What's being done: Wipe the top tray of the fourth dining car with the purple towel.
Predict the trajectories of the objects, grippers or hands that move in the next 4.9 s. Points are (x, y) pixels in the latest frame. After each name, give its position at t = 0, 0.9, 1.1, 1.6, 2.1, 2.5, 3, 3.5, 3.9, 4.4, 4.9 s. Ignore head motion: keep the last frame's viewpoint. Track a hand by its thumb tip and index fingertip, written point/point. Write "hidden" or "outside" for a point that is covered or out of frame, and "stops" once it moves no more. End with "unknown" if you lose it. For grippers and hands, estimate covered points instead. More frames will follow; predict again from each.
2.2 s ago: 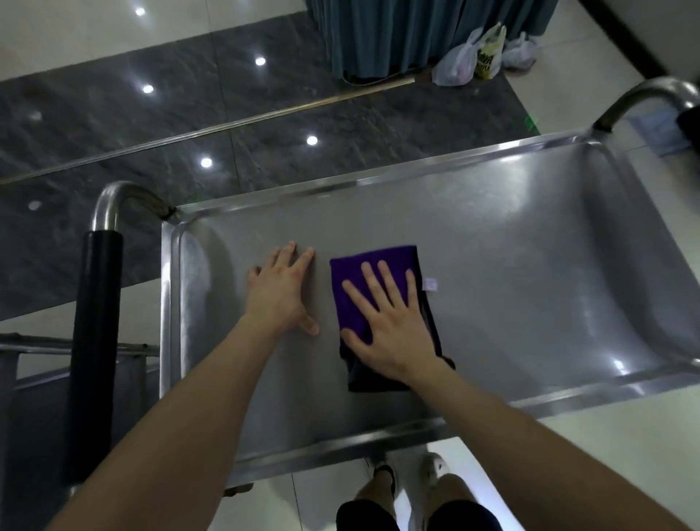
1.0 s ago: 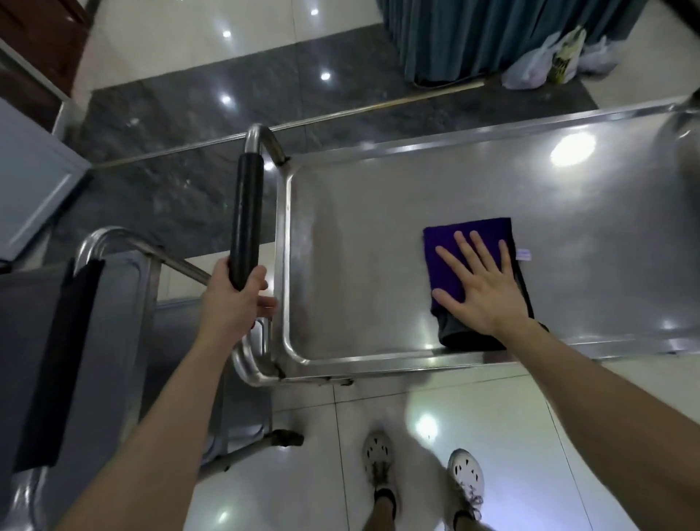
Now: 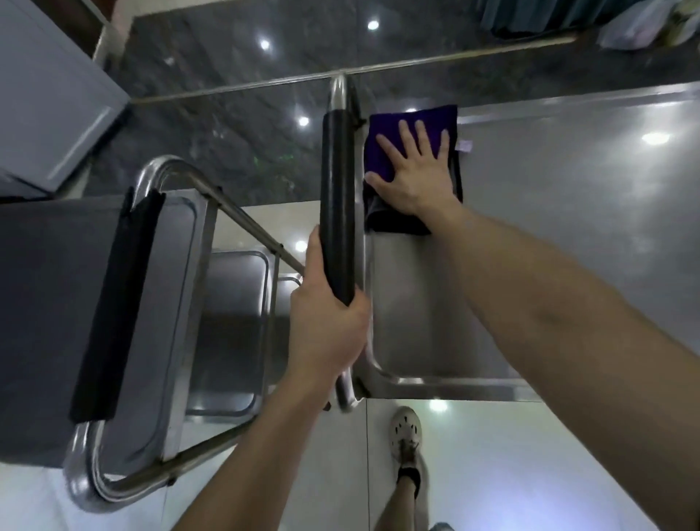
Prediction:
purple and gray towel: (413, 170) (465, 360) (579, 360) outside outside outside outside outside outside outside outside
left hand: (358, 285)/(322, 224) (353, 321)/(314, 247) (354, 323)/(321, 247) (614, 415)/(575, 359) outside outside outside outside outside/(661, 490) outside outside
right hand: (369, 173)/(385, 137) (420, 370)/(429, 314) (528, 363)/(539, 306) outside outside outside outside outside outside outside/(562, 509) outside/(560, 520)

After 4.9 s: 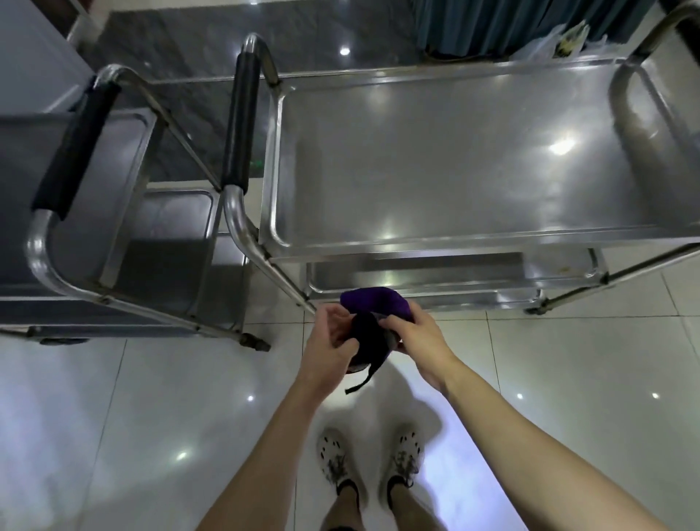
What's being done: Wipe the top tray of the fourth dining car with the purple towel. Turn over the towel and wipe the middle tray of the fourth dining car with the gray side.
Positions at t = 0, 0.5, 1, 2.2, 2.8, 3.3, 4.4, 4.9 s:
purple and gray towel: (373, 324) (386, 351) (364, 347) (380, 345) (366, 332) (372, 349) (368, 302) (366, 275)
left hand: (350, 348)/(350, 318) (359, 348)/(360, 355) (322, 308)/(324, 302) (293, 299)/(295, 270) (294, 344)/(291, 315) (314, 301)/(294, 314) (348, 285)/(341, 263) (306, 277)/(292, 272)
right hand: (382, 324)/(383, 307) (405, 342)/(391, 316) (391, 337)/(395, 328) (479, 305)/(417, 338) (442, 338)/(441, 330) (443, 302)/(447, 329) (399, 287)/(408, 286) (351, 284)/(354, 262)

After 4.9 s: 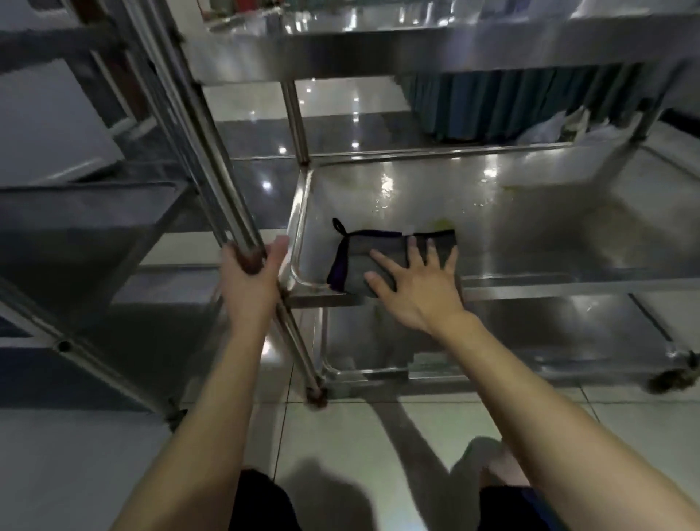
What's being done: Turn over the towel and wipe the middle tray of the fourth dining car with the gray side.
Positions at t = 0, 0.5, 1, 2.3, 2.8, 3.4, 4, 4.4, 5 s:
purple and gray towel: (394, 263) (350, 218) (335, 244) (441, 241) (496, 243) (491, 218) (552, 212) (502, 218) (661, 230)
left hand: (286, 237)/(264, 242) (275, 233)/(275, 258) (273, 228)/(276, 255) (271, 225)/(273, 245) (428, 228)/(414, 218) (426, 235)/(397, 213) (423, 233)/(394, 209) (415, 233)/(390, 207) (560, 232)/(533, 206)
right hand: (368, 273)/(373, 247) (319, 225)/(332, 206) (302, 260)/(307, 234) (421, 254)/(423, 228) (466, 251)/(475, 226) (455, 219)/(461, 199) (508, 208)/(521, 193) (472, 221)/(473, 201) (620, 227)/(621, 209)

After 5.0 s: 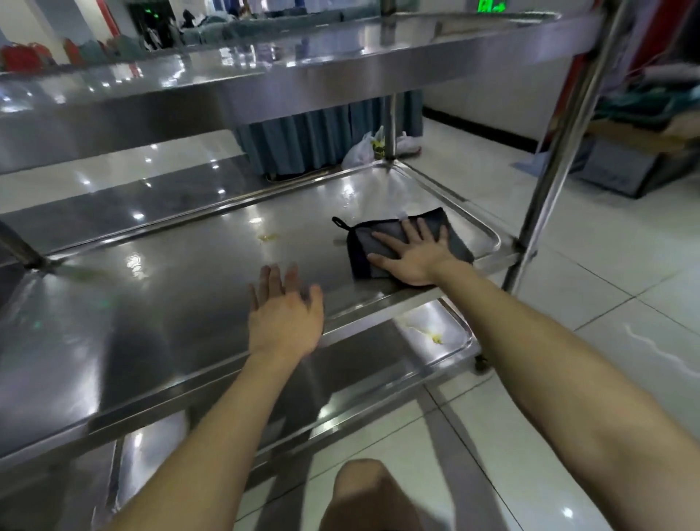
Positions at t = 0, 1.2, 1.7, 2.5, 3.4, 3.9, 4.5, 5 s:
purple and gray towel: (407, 247) (384, 273) (425, 219) (345, 280) (207, 330) (174, 322) (15, 415) (114, 403)
left hand: (311, 285)/(286, 262) (304, 294)/(278, 266) (307, 292)/(279, 264) (255, 296)/(245, 265) (74, 355)/(66, 335) outside outside outside
right hand: (371, 257)/(377, 233) (356, 289)/(355, 261) (394, 222)/(406, 204) (307, 299)/(312, 268) (173, 351)/(179, 318) (107, 352)/(141, 303) outside (118, 461)/(60, 406)

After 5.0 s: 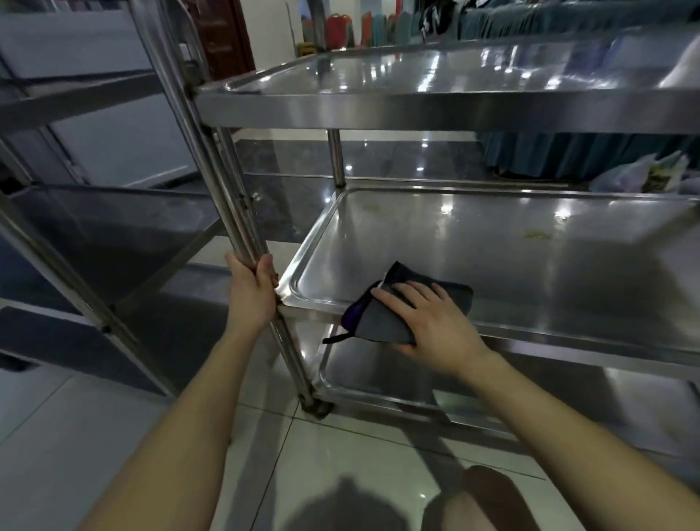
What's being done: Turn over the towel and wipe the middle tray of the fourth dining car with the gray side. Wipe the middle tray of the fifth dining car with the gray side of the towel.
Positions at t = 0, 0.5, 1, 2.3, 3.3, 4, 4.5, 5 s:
purple and gray towel: (406, 307) (430, 311) (408, 341) hidden hidden outside outside outside
left hand: (263, 255)/(252, 259) (274, 251)/(262, 255) (234, 280)/(225, 284) unknown
right hand: (392, 346)/(378, 290) (436, 334)/(424, 301) (418, 376)/(405, 333) unknown

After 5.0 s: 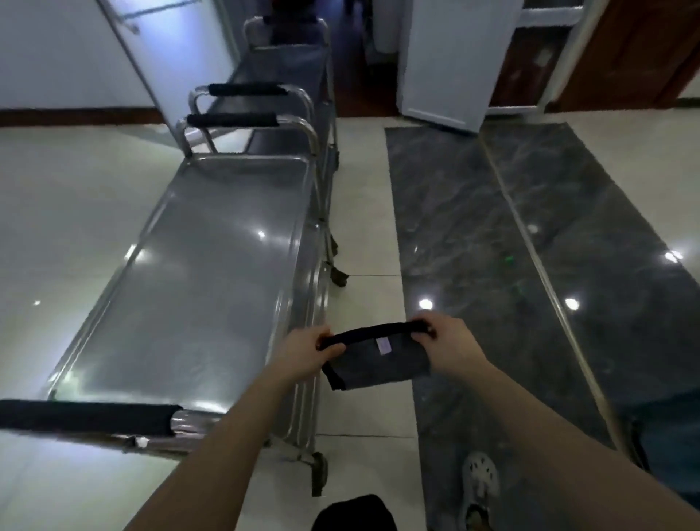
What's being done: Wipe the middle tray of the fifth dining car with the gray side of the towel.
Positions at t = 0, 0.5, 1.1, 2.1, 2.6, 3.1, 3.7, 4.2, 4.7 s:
purple and gray towel: (374, 355) (356, 357) (343, 362) (285, 389) (228, 400) (265, 410) (214, 402) (278, 389) (288, 333)
left hand: (343, 345)/(331, 349) (317, 373)/(310, 374) (326, 396)/(320, 384) (293, 437)/(294, 454) (267, 442)/(280, 454) (270, 436)/(284, 443) (267, 442)/(282, 445) (270, 437)/(281, 442) (302, 391)/(294, 392)
right hand: (415, 335)/(408, 328) (362, 317)/(358, 310) (329, 327)/(328, 325) (286, 390)/(270, 382) (228, 427)/(205, 421) (269, 446)/(244, 444) (214, 436)/(191, 424) (284, 413)/(261, 412) (287, 356)/(269, 346)

